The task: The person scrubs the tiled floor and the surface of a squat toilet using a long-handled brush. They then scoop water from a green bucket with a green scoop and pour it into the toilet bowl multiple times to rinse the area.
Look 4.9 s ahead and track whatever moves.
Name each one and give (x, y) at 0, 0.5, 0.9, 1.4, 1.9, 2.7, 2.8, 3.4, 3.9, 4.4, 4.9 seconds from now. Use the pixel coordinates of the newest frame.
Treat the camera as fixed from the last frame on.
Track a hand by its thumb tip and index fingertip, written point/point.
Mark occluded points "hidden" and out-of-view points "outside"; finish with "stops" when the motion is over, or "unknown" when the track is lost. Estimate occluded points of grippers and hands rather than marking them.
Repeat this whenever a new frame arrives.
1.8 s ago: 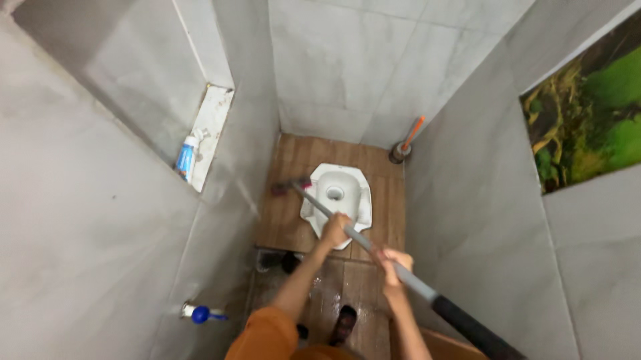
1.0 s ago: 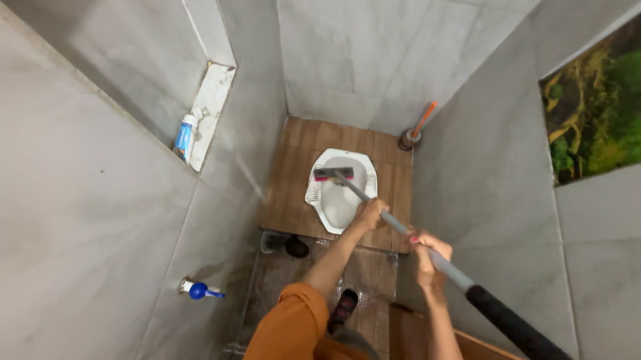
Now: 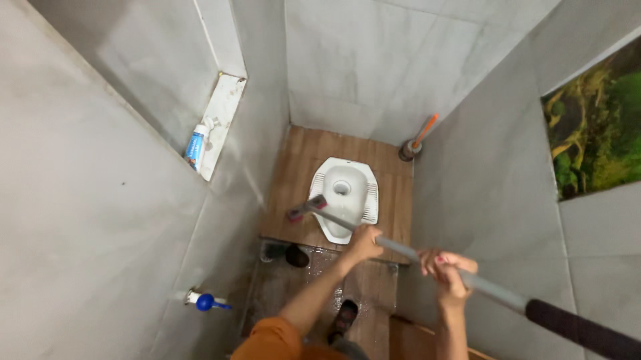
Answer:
long-handled scrub brush with gray pole and pink bristles: (401, 249) (394, 268) (363, 280) (391, 289) (405, 282) (378, 192) (389, 176) (425, 139) (424, 137) (419, 132) (418, 141)
left hand: (373, 238)/(374, 232) (374, 260)/(370, 254) (349, 263)/(346, 259) (370, 270)/(367, 266) (381, 269)/(379, 263) (358, 194)/(354, 192) (365, 182)/(361, 181) (388, 156)/(386, 157) (389, 150)/(386, 149) (388, 150)/(385, 148) (386, 156)/(382, 156)
right hand: (436, 259)/(431, 263) (426, 291)/(423, 304) (383, 307)/(381, 309) (423, 328)/(424, 338) (435, 326)/(434, 332) (423, 191)/(430, 194) (436, 169)/(438, 173) (478, 118)/(479, 122) (481, 113)/(480, 118) (479, 109)/(474, 114) (476, 118)/(473, 125)

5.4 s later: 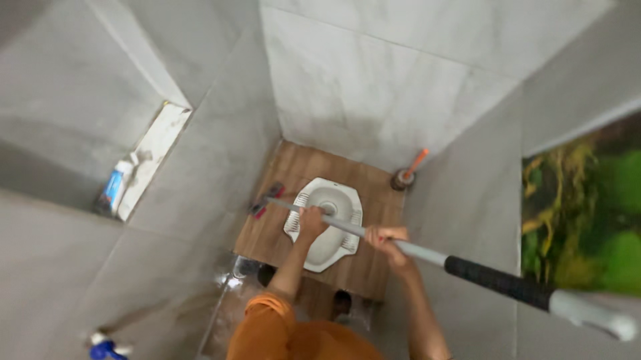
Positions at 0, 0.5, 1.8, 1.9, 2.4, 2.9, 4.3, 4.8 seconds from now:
long-handled scrub brush with gray pole and pink bristles: (349, 227) (399, 330) (367, 325) (366, 329) (381, 348) outside outside outside
left hand: (338, 218)/(335, 215) (386, 307)/(387, 301) (373, 296)/(373, 300) (374, 302)/(375, 305) (377, 321)/(375, 321) (370, 332)/(365, 331) outside outside
right hand: (386, 243)/(390, 246) outside outside outside outside outside outside outside

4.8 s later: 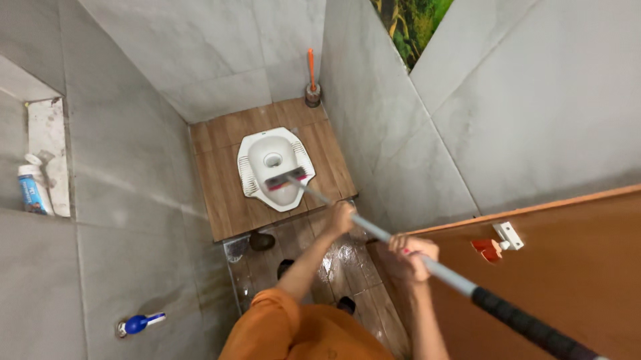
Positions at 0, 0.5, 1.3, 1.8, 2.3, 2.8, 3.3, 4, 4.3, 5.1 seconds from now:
long-handled scrub brush with gray pole and pink bristles: (375, 230) (367, 228) (356, 208) (355, 198) (339, 187) (347, 170) (345, 165) (358, 173) (384, 201) (351, 180)
left hand: (358, 215)/(355, 212) (354, 222)/(349, 221) (352, 197)/(348, 193) (345, 191)/(343, 189) (334, 186)/(331, 183) (345, 168)/(344, 164) (343, 162)/(341, 161) (352, 170)/(354, 170) (376, 198)/(372, 188) (349, 228)/(338, 206)
right hand: (404, 252)/(407, 259) (406, 246)/(407, 255) (373, 224)/(379, 230) (372, 208)/(378, 217) (359, 190)/(364, 199) (358, 174)/(362, 184) (354, 170)/(363, 179) (361, 175)/(370, 183) (398, 211)/(403, 221) (361, 192)/(370, 199)

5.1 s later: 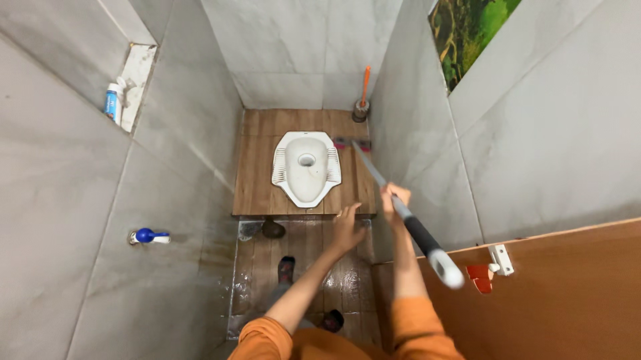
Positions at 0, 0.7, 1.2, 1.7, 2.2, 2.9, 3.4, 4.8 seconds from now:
long-handled scrub brush with gray pole and pink bristles: (380, 179) (406, 204) (386, 188) (374, 188) (311, 189) (302, 187) (296, 185) (296, 234)
left hand: (364, 228)/(359, 203) (369, 208)/(353, 180) (346, 194)/(336, 170) (380, 184)/(377, 182) (312, 183)/(310, 178) (306, 179)/(300, 180) (303, 177)/(300, 172) (300, 217)/(296, 218)
right hand: (386, 193)/(392, 202) (422, 215)/(422, 227) (393, 201)/(398, 212) (375, 194)/(373, 202) (320, 199)/(318, 203) (301, 206)/(299, 205) (299, 205)/(296, 206) (300, 265)/(297, 266)

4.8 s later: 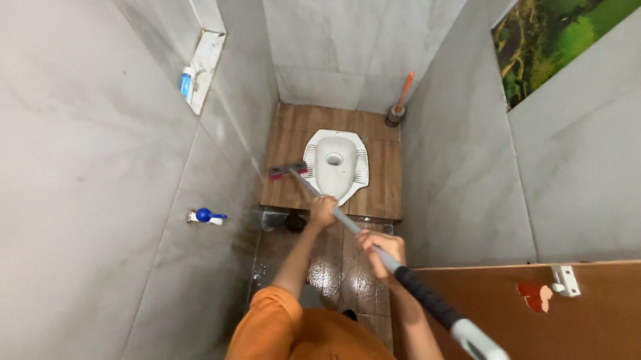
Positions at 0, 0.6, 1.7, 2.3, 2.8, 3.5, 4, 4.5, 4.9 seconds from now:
long-handled scrub brush with gray pole and pink bristles: (349, 223) (353, 231) (344, 201) (349, 200) (336, 204) (342, 208) (344, 205) (359, 183) (385, 172)
left hand: (342, 208)/(338, 209) (344, 219)/(341, 218) (333, 195)/(334, 193) (353, 190)/(345, 194) (339, 199)/(334, 199) (348, 199)/(342, 197) (345, 195)/(342, 196) (354, 183)/(351, 183) (371, 171)/(366, 171)
right hand: (369, 249)/(366, 250) (372, 257)/(371, 260) (354, 215)/(361, 232) (357, 226)/(372, 239) (340, 227)/(356, 239) (331, 233)/(345, 246) (332, 222)/(344, 237) (361, 197)/(374, 207) (411, 185)/(422, 192)

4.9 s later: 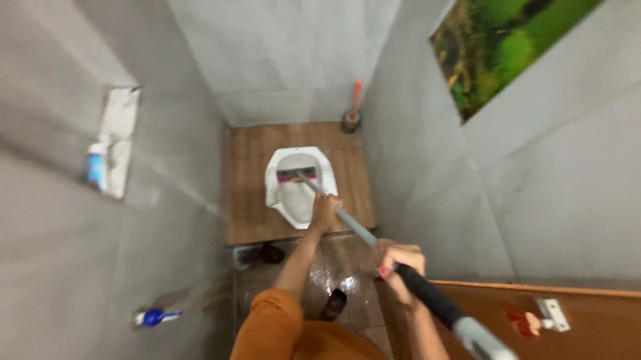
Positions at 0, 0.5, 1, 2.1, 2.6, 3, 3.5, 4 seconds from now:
long-handled scrub brush with gray pole and pink bristles: (356, 226) (466, 205) (484, 192) (474, 241) (473, 263) (475, 315) outside outside
left hand: (344, 210)/(339, 210) (429, 193)/(430, 191) (445, 203)/(434, 196) (434, 231)/(432, 225) (435, 244)/(435, 243) (433, 289)/(437, 286) outside/(447, 350) (433, 349)/(439, 344)
right hand: (380, 271)/(394, 274) (538, 256)/(543, 256) (588, 181)/(575, 199) (562, 274)/(552, 287) (553, 305)/(540, 323) outside outside outside

